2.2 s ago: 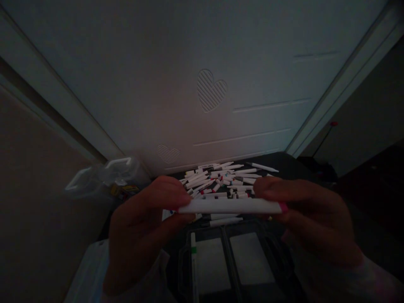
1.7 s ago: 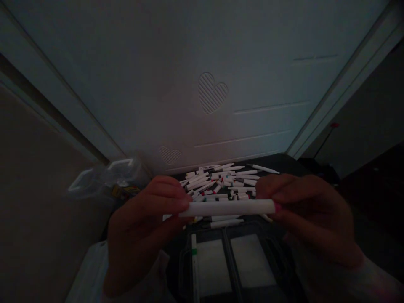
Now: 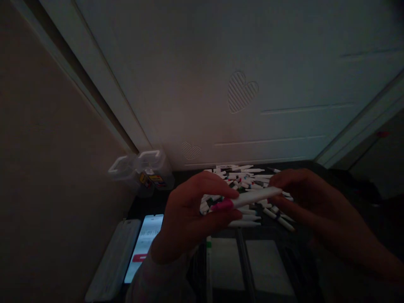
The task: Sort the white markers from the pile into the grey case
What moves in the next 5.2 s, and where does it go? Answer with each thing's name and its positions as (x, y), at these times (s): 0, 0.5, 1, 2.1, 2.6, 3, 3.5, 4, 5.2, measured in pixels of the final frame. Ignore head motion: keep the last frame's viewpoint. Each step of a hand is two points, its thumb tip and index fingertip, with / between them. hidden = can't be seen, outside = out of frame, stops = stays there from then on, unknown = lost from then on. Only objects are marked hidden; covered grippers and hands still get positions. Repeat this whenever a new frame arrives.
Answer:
white marker with pink tips: (249, 199) (250, 196) (243, 190) (244, 190) (252, 204) (270, 190) (293, 174) (300, 173) (343, 250)
left hand: (241, 218)/(240, 199) (232, 208)/(231, 192) (224, 197)/(219, 183) (221, 190)/(219, 181) (242, 205)/(241, 194) (180, 165)/(185, 157) (174, 162)/(180, 160) (182, 162)/(187, 161) (249, 207)/(256, 207)
right hand: (274, 199)/(273, 189) (281, 201)/(288, 197) (280, 199)/(268, 185) (283, 196)/(278, 205) (256, 215)/(244, 210) unknown

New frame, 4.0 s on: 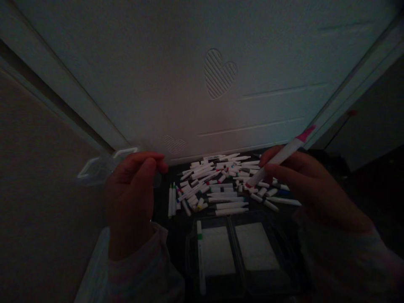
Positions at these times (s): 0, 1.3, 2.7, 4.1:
white marker with pink tips: (279, 157) (319, 224) (264, 178) (258, 185)
white marker cap: hidden hidden (205, 205) (200, 198)
left hand: (153, 159)/(159, 157) (228, 200)/(235, 199) (202, 211)/(204, 199) (200, 201)/(198, 194)
right hand: (264, 165)/(263, 168) (309, 214)/(306, 222) (254, 178)/(255, 185) (249, 184)/(251, 189)

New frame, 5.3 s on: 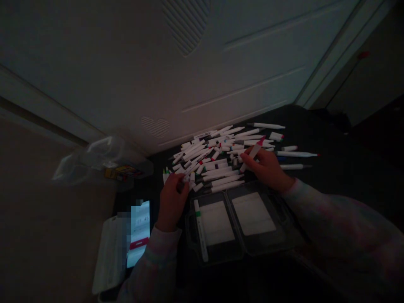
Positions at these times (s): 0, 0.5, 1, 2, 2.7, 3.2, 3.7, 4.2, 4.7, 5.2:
left hand: (187, 183)/(185, 176) (186, 185)/(190, 179) (186, 185)/(189, 178) (191, 185)/(195, 182) (191, 181)/(193, 179) (162, 177)/(164, 175) (157, 178)/(158, 177) (167, 178)/(167, 177) (172, 179)/(172, 176) (188, 185)/(187, 177)

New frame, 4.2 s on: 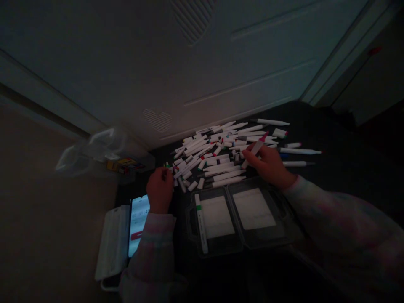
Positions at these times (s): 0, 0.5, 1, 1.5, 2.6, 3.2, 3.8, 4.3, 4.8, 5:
left hand: (169, 172)/(168, 171) (173, 173)/(173, 170) (189, 179)/(188, 171) (192, 178)/(189, 171) (191, 177)/(188, 172) (190, 177)/(188, 173) (190, 177)/(189, 173) (190, 177)/(190, 173) (189, 177)/(189, 174) (180, 174)/(182, 172)

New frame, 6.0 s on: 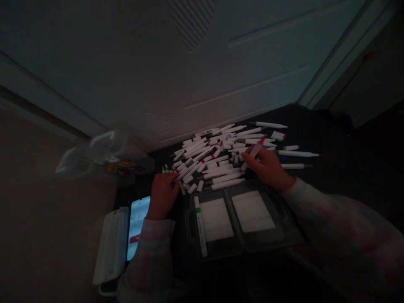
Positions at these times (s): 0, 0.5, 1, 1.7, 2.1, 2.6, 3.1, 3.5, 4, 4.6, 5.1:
left hand: (177, 180)/(181, 176) (178, 180)/(181, 175) (179, 180)/(182, 175) (180, 181)/(183, 175) (182, 180)/(185, 176) (175, 177)/(178, 174) (170, 187)/(170, 179) (171, 183)/(171, 179) (164, 183)/(170, 187) (165, 181)/(168, 181) (169, 181)/(168, 177)

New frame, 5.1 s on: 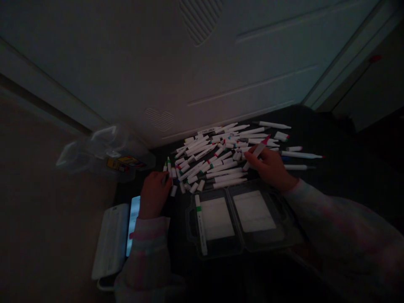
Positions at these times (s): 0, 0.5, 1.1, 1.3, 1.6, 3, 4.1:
white marker with dark tips: (193, 170) (193, 170) (191, 170) (188, 166) (181, 158) hidden hidden
left hand: (170, 178)/(169, 174) (170, 175)/(170, 171) (182, 180)/(183, 176) (179, 176)/(180, 172) (176, 173)/(178, 171) (178, 173)/(181, 169) (181, 220)/(180, 210)

